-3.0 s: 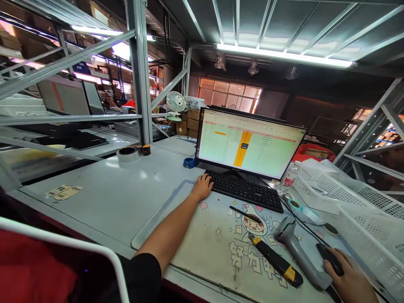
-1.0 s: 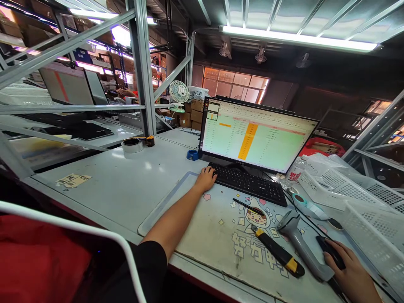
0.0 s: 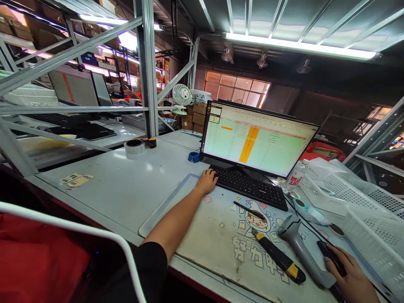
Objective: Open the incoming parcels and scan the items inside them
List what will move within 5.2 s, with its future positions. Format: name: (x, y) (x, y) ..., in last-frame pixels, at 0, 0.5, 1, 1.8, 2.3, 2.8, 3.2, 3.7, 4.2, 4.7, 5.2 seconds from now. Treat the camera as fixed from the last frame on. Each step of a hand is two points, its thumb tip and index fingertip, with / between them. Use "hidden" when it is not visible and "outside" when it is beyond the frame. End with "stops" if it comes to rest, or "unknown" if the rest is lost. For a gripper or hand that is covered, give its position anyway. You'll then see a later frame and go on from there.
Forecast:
right hand: (327, 257)/(325, 247) (326, 256)/(325, 247) (327, 258)/(327, 247) (326, 257)/(325, 246) (326, 256)/(325, 246) (327, 256)/(326, 246) (327, 256)/(326, 246) (328, 257)/(326, 245) (331, 257)/(328, 246) (334, 259)/(335, 248) (334, 258)/(336, 247)

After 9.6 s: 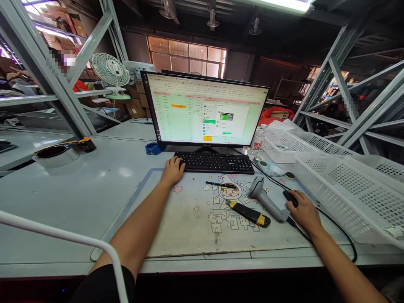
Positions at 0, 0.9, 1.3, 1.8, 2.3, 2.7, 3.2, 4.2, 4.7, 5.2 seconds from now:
left hand: (183, 163)/(182, 160) (183, 163)/(182, 160) (186, 165)/(184, 161) (192, 170)/(187, 161) stops

